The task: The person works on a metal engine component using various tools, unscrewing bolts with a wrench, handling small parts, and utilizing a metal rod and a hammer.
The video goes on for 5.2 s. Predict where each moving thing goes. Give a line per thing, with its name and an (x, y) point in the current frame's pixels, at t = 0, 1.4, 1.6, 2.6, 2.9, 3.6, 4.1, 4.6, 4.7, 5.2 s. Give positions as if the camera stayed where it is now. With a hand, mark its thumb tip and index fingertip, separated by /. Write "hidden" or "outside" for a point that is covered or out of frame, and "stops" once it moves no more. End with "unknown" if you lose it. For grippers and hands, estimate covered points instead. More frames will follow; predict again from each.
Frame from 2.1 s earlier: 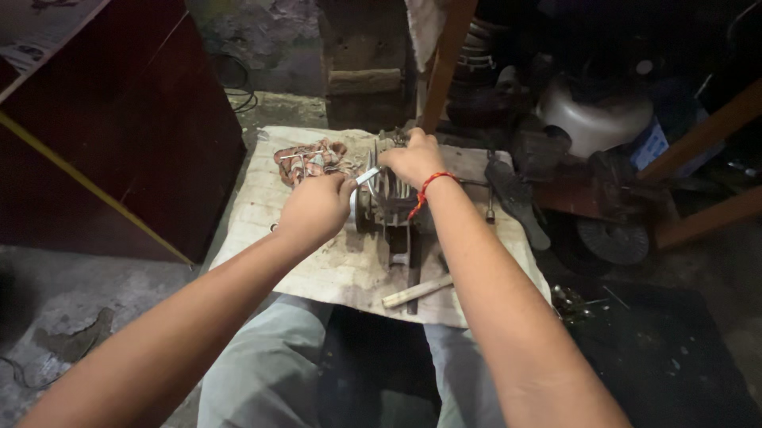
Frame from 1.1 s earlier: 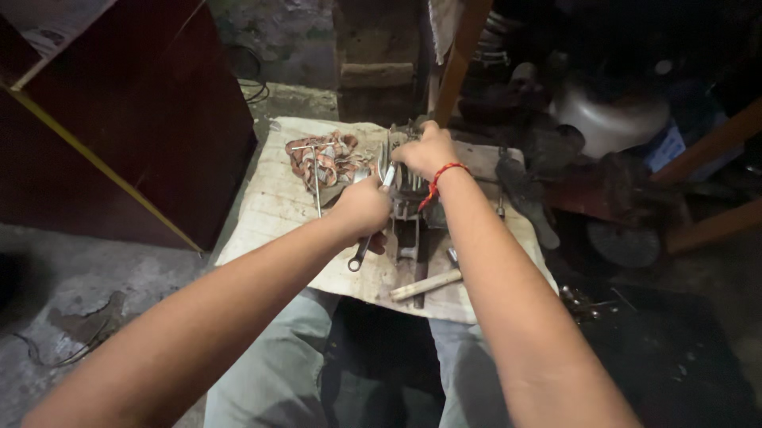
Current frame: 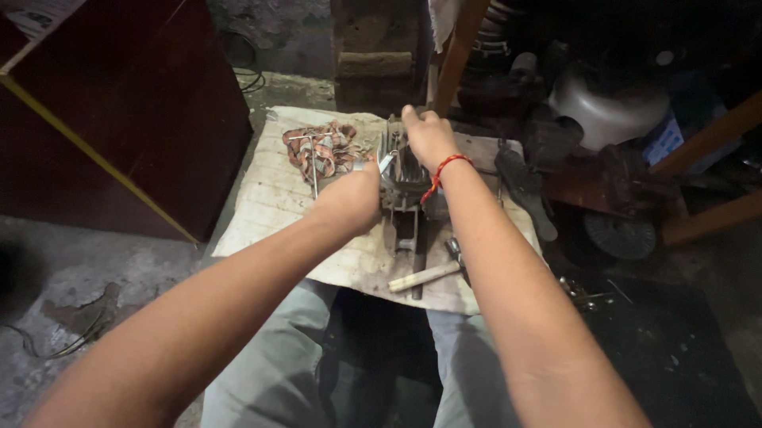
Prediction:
silver ring spanner: (357, 195) (330, 127) (329, 125) (331, 135) (348, 147) (367, 85) (418, 62) (310, 124) (320, 156) (333, 197)
T-handle socket wrench: (314, 178) (314, 178) (314, 178) (314, 178) (314, 178) (314, 178) (314, 178) (314, 178) (314, 178) (327, 141)
left hand: (368, 203)/(367, 185) (356, 152)/(349, 141) (374, 127)/(357, 135) (369, 131)/(361, 135) (371, 147)/(366, 147) (367, 93)/(373, 77) (405, 95)/(406, 84) (326, 117)/(314, 123) (330, 146)/(322, 150) (314, 201)/(309, 201)
right hand: (408, 106)/(417, 123) (399, 114)/(426, 117) (401, 116)/(425, 117) (404, 114)/(421, 119) (402, 116)/(420, 118) (398, 112)/(421, 115) (400, 114)/(423, 117) (398, 115)/(423, 116) stops

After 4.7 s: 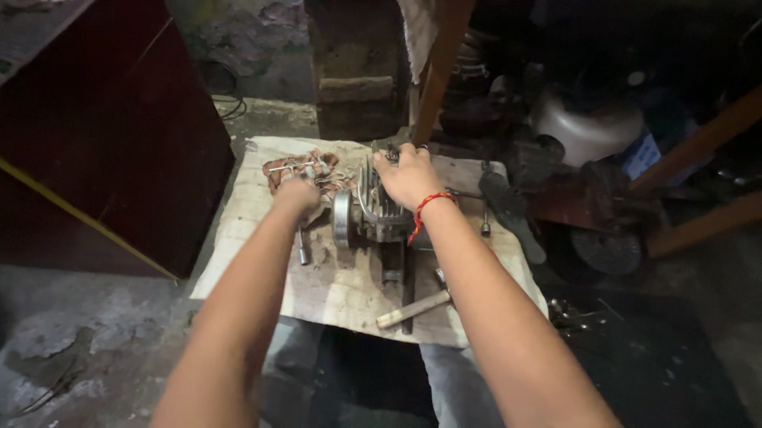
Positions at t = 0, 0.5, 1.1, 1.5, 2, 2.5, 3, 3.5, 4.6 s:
silver ring spanner: (304, 194) (317, 233) stops
T-handle socket wrench: (300, 238) (295, 208) (350, 84) (367, 84) (370, 89) (367, 90) (376, 92) (380, 97) (378, 69)
left hand: (313, 184)/(305, 187) (299, 239)/(294, 239) (369, 109)/(372, 108) (375, 132)/(377, 130) (378, 136)/(379, 135) (377, 142)/(378, 138) (376, 148)/(374, 138) (378, 156)/(375, 144) (373, 156)/(375, 142)
right hand: (378, 155)/(405, 152) (375, 160)/(405, 152) (394, 155)/(404, 150) (390, 150)/(406, 152) (389, 150)/(405, 151) (387, 151)/(405, 152) (384, 156)/(399, 155) (388, 161)/(399, 154) (441, 21)/(366, 9)

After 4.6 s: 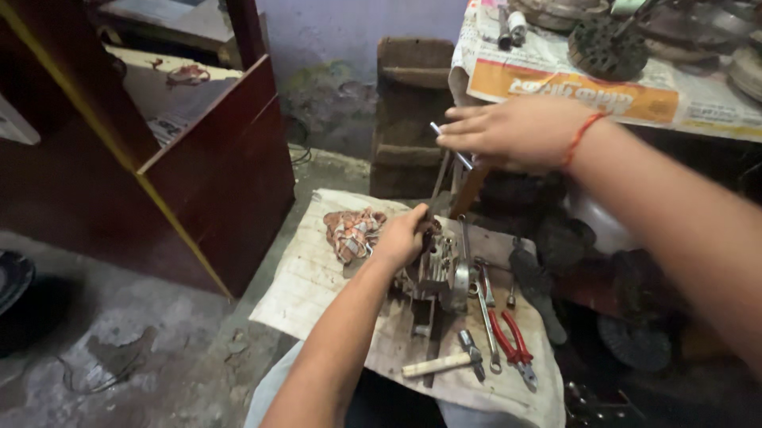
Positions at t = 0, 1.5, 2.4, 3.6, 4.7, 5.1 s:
silver ring spanner: hidden (364, 280) (364, 280) (364, 280) (367, 260) (380, 294)
T-handle socket wrench: (441, 178) (428, 194) (511, 121) (505, 284) stops
left hand: (423, 227)/(426, 217) (439, 250)/(420, 223) (440, 244)/(419, 219) (435, 250)/(425, 221) (363, 270)/(357, 286) (381, 302)/(373, 308)
right hand: (488, 154)/(439, 141) (401, 147)/(430, 166) (551, 108)/(536, 136) (438, 234)/(442, 221) (435, 229)/(442, 220) (434, 228)/(442, 222)

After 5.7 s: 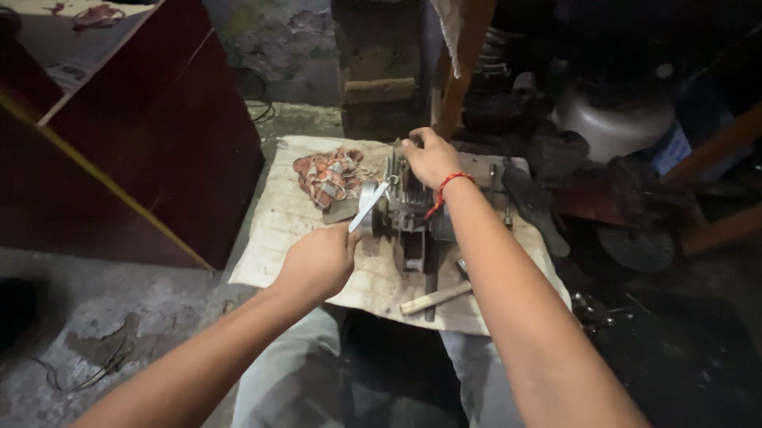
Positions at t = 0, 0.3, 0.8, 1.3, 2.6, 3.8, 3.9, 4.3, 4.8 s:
silver ring spanner: (355, 224) (358, 218) (375, 218) (356, 211) (349, 211) (378, 123) (381, 124) (356, 119) (344, 185)
left hand: (356, 233)/(346, 243) (362, 228)/(350, 238) (370, 245)/(366, 245) (340, 232)/(338, 229) (372, 191)/(371, 186) (391, 122)/(400, 115) (390, 116)/(400, 102) (369, 133)/(358, 135) (361, 177)/(353, 187)
right hand: (404, 140)/(414, 133) (404, 140)/(415, 132) (391, 150)/(416, 133) (391, 171)/(412, 130) (381, 162)/(413, 128) (393, 178)/(413, 127) (394, 178)/(413, 127) (395, 178)/(413, 131) (385, 143)/(414, 132)

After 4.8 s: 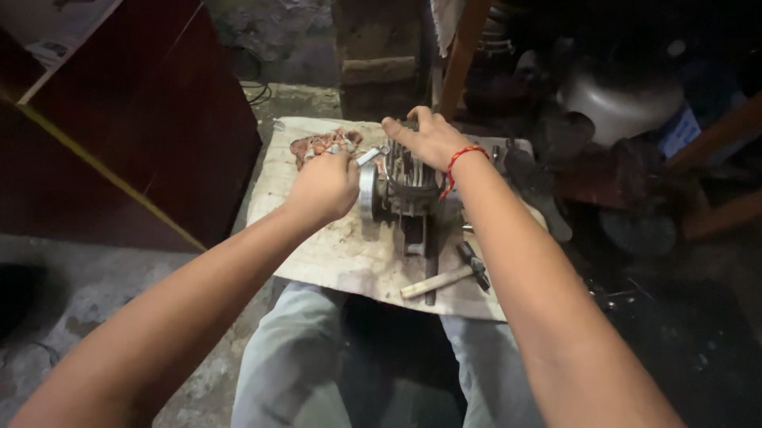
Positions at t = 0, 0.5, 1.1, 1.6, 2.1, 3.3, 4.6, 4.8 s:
silver ring spanner: (342, 172) (369, 195) (376, 212) (364, 214) (348, 180) (355, 206) (333, 151) (354, 128)
left hand: (359, 164)/(350, 175) (380, 177)/(374, 189) (394, 176)/(396, 195) (383, 182)/(382, 194) (372, 167)/(366, 182) (376, 192)/(367, 184) (353, 157)/(350, 147) (365, 137)/(365, 127)
right hand: (383, 128)/(414, 116) (382, 131)/(414, 118) (382, 135)/(414, 119) (381, 157)/(412, 117) (381, 154)/(412, 118) (382, 160)/(426, 106) (387, 170)/(425, 107) (386, 169)/(424, 105)

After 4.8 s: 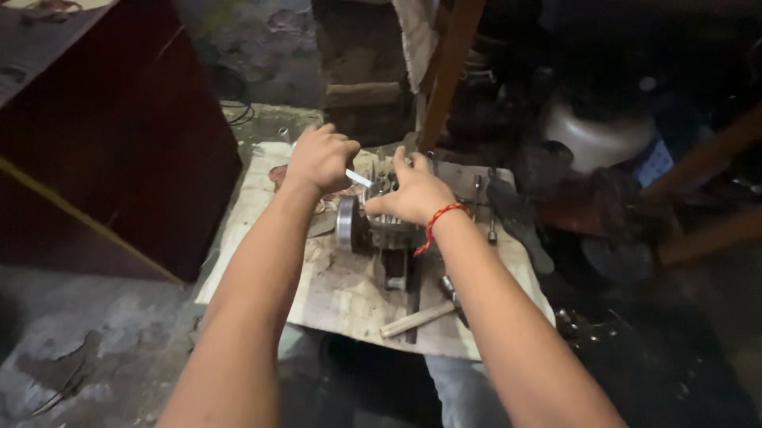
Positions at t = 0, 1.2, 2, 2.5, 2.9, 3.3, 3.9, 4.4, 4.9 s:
silver ring spanner: (336, 166) (343, 152) (307, 183) (319, 226) (317, 226) (325, 232) (321, 229) (323, 224) (315, 204)
left hand: (347, 176)/(347, 166) (360, 149)/(342, 145) (332, 182)/(317, 189) (336, 212)/(333, 221) (335, 214)/(331, 222) (348, 212)/(338, 222) (351, 233)/(336, 230) (351, 230)/(334, 230) (335, 210)/(327, 208)
right hand: (368, 213)/(407, 146) (368, 209)/(407, 145) (362, 186)/(408, 147) (363, 193)/(412, 146) (361, 193)/(411, 148) (362, 195)/(410, 150) (361, 216)/(411, 148) (362, 213)/(408, 150) (366, 208)/(402, 149)

